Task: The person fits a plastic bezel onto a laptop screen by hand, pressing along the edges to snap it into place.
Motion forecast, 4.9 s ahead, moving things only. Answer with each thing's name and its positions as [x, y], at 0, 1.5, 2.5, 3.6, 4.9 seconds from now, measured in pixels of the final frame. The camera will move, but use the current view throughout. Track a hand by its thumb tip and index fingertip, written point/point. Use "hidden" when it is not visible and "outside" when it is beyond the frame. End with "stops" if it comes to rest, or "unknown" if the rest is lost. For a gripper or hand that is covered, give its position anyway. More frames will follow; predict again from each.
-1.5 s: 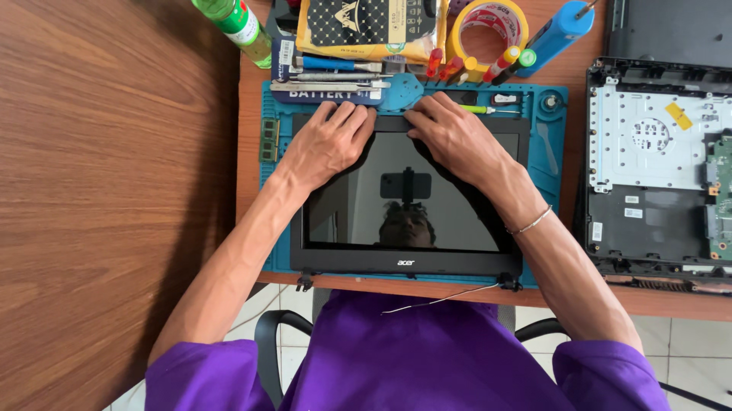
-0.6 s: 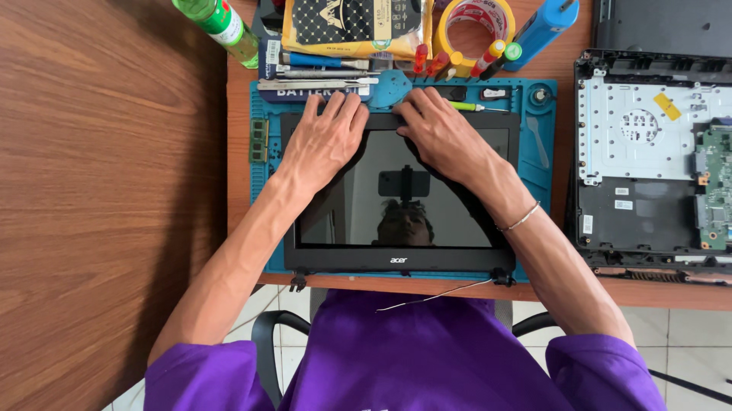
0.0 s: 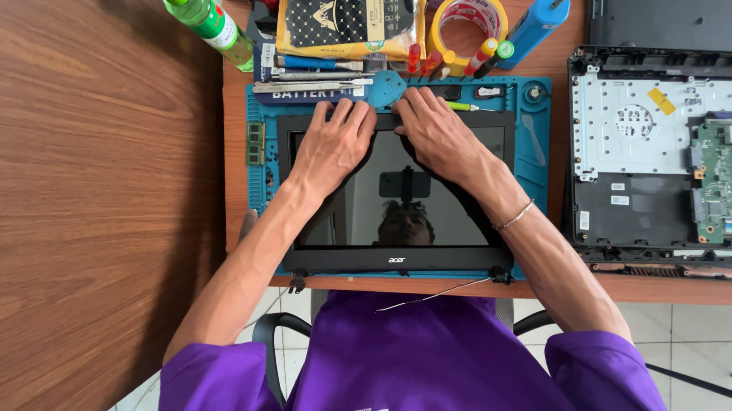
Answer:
left hand: [361, 127]/[363, 115] [383, 126]/[388, 111] [376, 124]/[389, 104] [384, 127]/[390, 112] [400, 126]/[408, 109]
right hand: [401, 132]/[402, 112] [418, 133]/[420, 111] [422, 133]/[420, 113] [419, 138]/[419, 113] [445, 135]/[450, 115]

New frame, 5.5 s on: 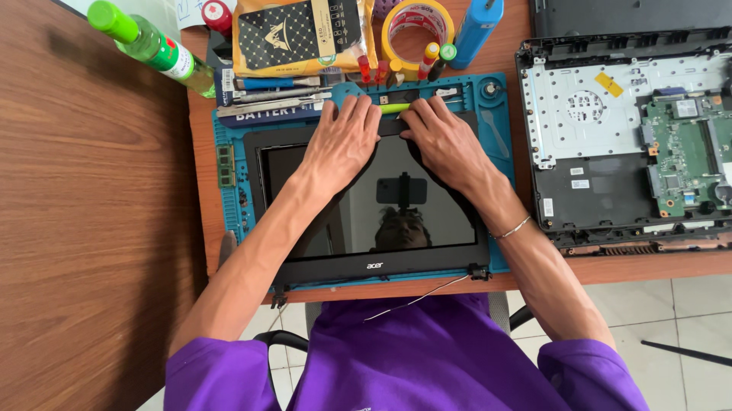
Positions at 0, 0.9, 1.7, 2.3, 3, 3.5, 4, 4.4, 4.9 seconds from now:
left hand: [375, 136]/[370, 116] [378, 136]/[373, 116] [385, 136]/[375, 122] [385, 132]/[383, 117] [384, 129]/[385, 117] [386, 132]/[383, 111] [389, 137]/[378, 120] stops

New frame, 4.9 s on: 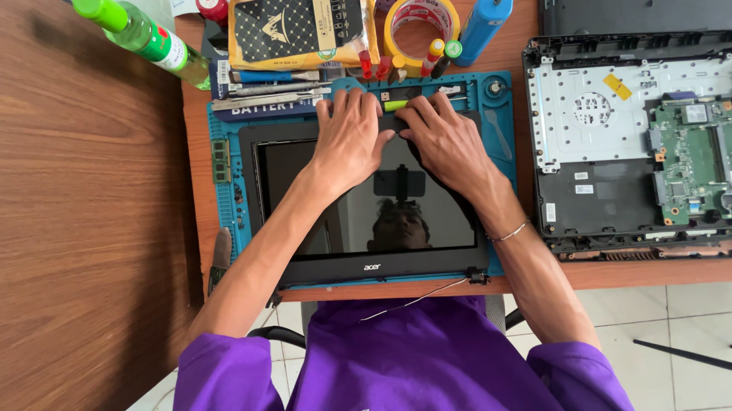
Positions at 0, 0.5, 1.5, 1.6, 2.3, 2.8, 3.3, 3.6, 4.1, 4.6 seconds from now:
left hand: [388, 136]/[374, 114] [395, 130]/[376, 110] [392, 129]/[393, 118] [393, 130]/[393, 118] [398, 134]/[393, 124] [400, 134]/[392, 127] [395, 131]/[396, 121] [387, 140]/[387, 123] [379, 138]/[374, 118] [389, 140]/[374, 119]
right hand: [402, 135]/[401, 116] [411, 137]/[403, 114] [425, 132]/[416, 110] [421, 133]/[417, 111] [429, 133]/[424, 112] [431, 138]/[425, 110] [432, 132]/[430, 115] stops

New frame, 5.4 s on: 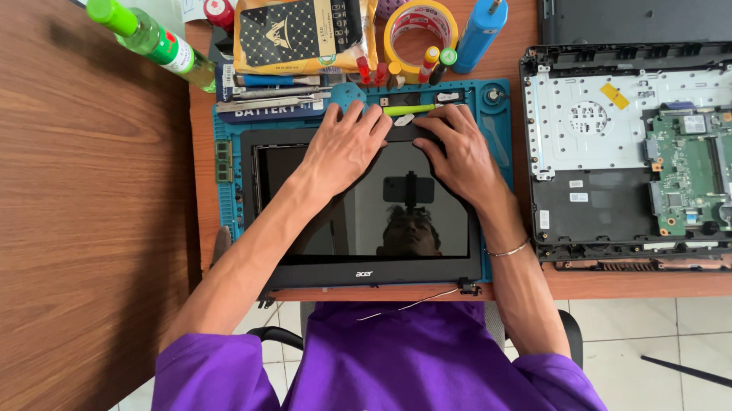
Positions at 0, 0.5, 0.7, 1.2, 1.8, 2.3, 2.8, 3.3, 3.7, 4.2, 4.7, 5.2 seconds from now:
left hand: [382, 144]/[379, 123] [382, 145]/[377, 126] [381, 144]/[380, 123] [376, 139]/[379, 126] [383, 142]/[382, 131] [393, 142]/[391, 130] [397, 145]/[391, 137] [403, 142]/[394, 136] [405, 142]/[399, 132] [412, 142]/[404, 134] [408, 141]/[403, 134] [355, 147]/[366, 130]
right hand: [417, 142]/[416, 122] [411, 141]/[412, 123] [411, 142]/[412, 123] [404, 143]/[405, 125] [425, 141]/[424, 121] [426, 140]/[427, 125] [425, 142]/[424, 123] [430, 140]/[426, 125] [436, 143]/[433, 122] [436, 141]/[432, 121] [433, 142]/[431, 122] [429, 139]/[427, 122]

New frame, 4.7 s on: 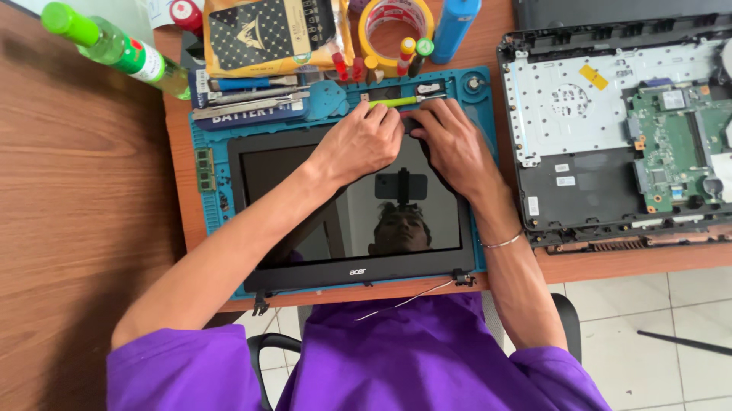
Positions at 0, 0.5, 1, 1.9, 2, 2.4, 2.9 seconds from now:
left hand: [389, 134]/[384, 127] [336, 144]/[346, 126] [350, 141]/[343, 122] [356, 137]/[344, 119] [357, 137]/[346, 118] [358, 136]/[346, 120] [347, 159]/[342, 135]
right hand: [414, 133]/[410, 113] [410, 130]/[405, 113] [405, 134]/[406, 114] [384, 132]/[380, 112] [382, 130]/[378, 113] [383, 129]/[379, 114] [400, 162]/[394, 132]

